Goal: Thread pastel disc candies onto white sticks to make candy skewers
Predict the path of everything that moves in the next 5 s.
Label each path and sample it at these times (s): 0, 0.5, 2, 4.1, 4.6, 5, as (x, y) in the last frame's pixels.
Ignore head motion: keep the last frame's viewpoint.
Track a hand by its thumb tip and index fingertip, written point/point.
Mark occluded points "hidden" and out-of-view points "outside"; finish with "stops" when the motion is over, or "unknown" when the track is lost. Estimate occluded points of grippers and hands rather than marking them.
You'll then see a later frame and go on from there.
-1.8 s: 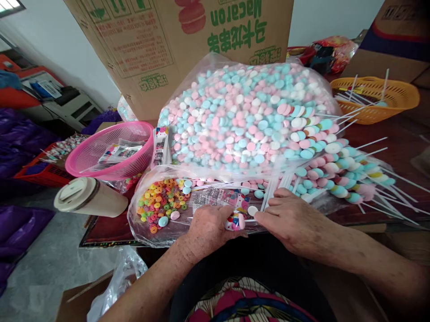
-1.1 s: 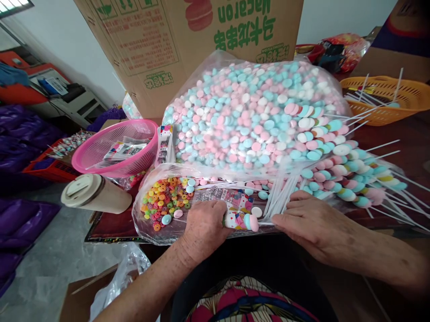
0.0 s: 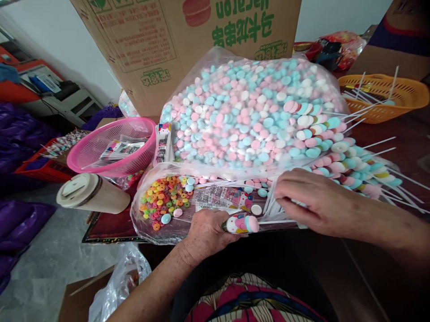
pastel candy skewer: (239, 224) (240, 222) (232, 227) (184, 256) (178, 267) (180, 269)
printed clear candy wrapper: (234, 224) (238, 222) (232, 227) (184, 256) (178, 267) (180, 269)
left hand: (243, 233)/(228, 229) (261, 240)/(252, 221) (236, 230)/(238, 238) (189, 233)/(196, 241) (183, 239)/(191, 247) (182, 238)/(190, 249)
right hand: (278, 203)/(276, 208) (273, 211)/(286, 225) (238, 232)/(241, 244) (220, 239)/(226, 220) (205, 200)/(207, 204) (205, 191)/(207, 196)

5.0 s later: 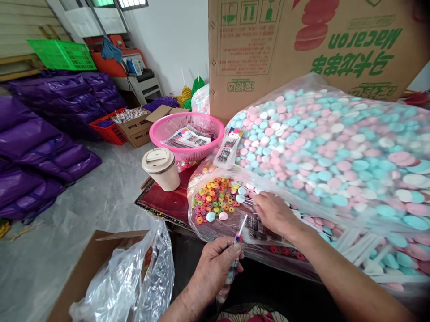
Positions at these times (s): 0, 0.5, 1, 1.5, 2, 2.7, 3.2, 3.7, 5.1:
pastel candy skewer: (230, 272) (254, 259) (259, 269) (256, 259) (261, 262) (261, 292) (271, 250) (266, 261) (259, 274)
printed clear candy wrapper: (230, 272) (254, 259) (259, 269) (256, 259) (261, 262) (261, 292) (271, 250) (266, 261) (259, 274)
gold twist tie: hidden (259, 237) (258, 235) (262, 238) (269, 238) hidden hidden hidden (256, 236)
left hand: (240, 242)/(240, 256) (266, 232)/(265, 238) (262, 245)/(263, 255) (266, 237)/(262, 256) (277, 240)/(275, 235) (293, 276)/(277, 241) (267, 257)/(272, 262) (259, 271)/(261, 280) (271, 248)/(265, 250)
right hand: (259, 203)/(258, 209) (268, 240)/(271, 251) (266, 244)/(274, 260) (266, 239)/(269, 244) (267, 242)/(261, 249) (289, 278)/(270, 276) (292, 254)/(275, 236) (282, 258)/(285, 270) (269, 247)/(262, 241)

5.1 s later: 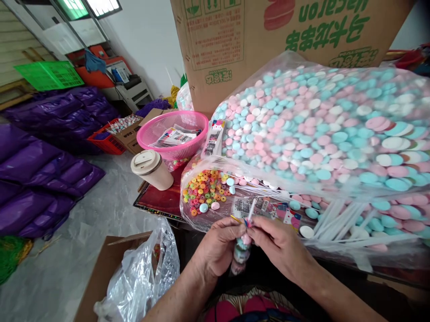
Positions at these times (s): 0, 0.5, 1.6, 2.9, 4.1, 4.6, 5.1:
pastel candy skewer: (241, 253) (244, 263) (280, 240) hidden hidden hidden hidden
printed clear candy wrapper: (241, 253) (244, 263) (280, 245) hidden hidden hidden hidden
gold twist tie: (238, 220) (250, 226) hidden hidden hidden hidden hidden
printed clear candy wrapper: (259, 210) (259, 210) (259, 210) (271, 205) (305, 225) (308, 210) (290, 206)
left hand: (249, 228)/(246, 232) (253, 233)/(247, 215) (239, 205)/(294, 274) (283, 214)/(280, 202) (332, 224)/(321, 229) unknown
right hand: (250, 228)/(244, 224) (252, 232)/(267, 248) (281, 236)/(277, 238) outside (349, 227)/(351, 233) (372, 203)/(379, 224) (426, 153)/(410, 165)

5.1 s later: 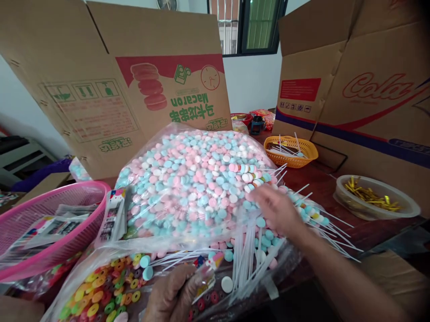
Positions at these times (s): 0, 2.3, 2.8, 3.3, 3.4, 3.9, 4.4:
pastel candy skewer: (243, 168) hidden hidden (251, 316) (254, 314) (239, 319) outside
printed clear candy wrapper: (200, 279) outside outside outside outside outside outside
left hand: (198, 275)/(202, 275) outside outside outside outside outside outside

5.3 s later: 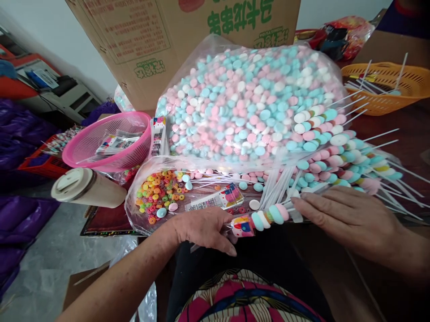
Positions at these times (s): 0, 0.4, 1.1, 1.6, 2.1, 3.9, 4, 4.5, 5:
pastel candy skewer: (261, 220) (252, 224) (247, 218) (247, 216) (248, 223) (252, 220) (253, 218) (258, 219) (260, 216)
printed clear candy wrapper: (236, 228) (231, 230) (232, 218) (235, 214) (238, 222) (237, 220) (239, 221) (236, 220) (238, 212)
left hand: (235, 258)/(233, 247) (246, 255)/(239, 239) (238, 231)/(238, 219) (235, 216)/(233, 203) (252, 239)/(241, 215) (251, 241)/(246, 217) (259, 248)/(253, 221) (250, 250)/(254, 224) (239, 218)/(239, 211)
right hand: (318, 212)/(291, 211) (309, 218)/(282, 217) (304, 221)/(277, 218) (303, 226)/(278, 222) (313, 234)/(283, 227) (307, 221)/(285, 217) (312, 220)/(286, 216) (320, 230)/(295, 226) (320, 232)/(294, 226)

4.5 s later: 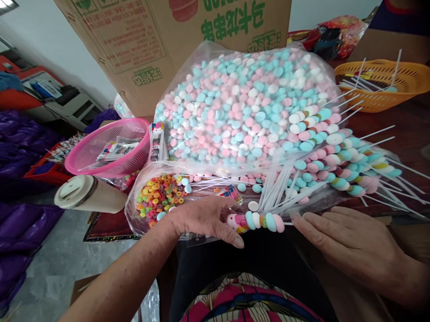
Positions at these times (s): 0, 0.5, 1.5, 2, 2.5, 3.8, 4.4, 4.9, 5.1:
pastel candy skewer: (255, 221) (258, 218) (254, 225) (249, 218) (245, 213) (246, 218) (242, 224) (243, 222) (245, 221)
printed clear candy wrapper: (234, 222) (236, 214) (252, 227) (231, 221) (235, 212) (231, 217) (227, 220) (229, 218) (231, 219)
left hand: (247, 252)/(251, 226) (238, 220)/(238, 213) (268, 240)/(255, 232) (232, 247)/(233, 232) (237, 217)/(233, 207) (234, 230)/(233, 223) (246, 250)/(228, 223) (249, 245)/(232, 221) (250, 248)/(234, 222)
right hand: (318, 230)/(292, 227) (318, 232)/(291, 227) (300, 225)/(282, 228) (303, 217)/(282, 215) (282, 221)/(275, 229) (297, 223)/(277, 222) (299, 231)/(276, 228) (303, 234)/(276, 232) (300, 227)/(275, 225)

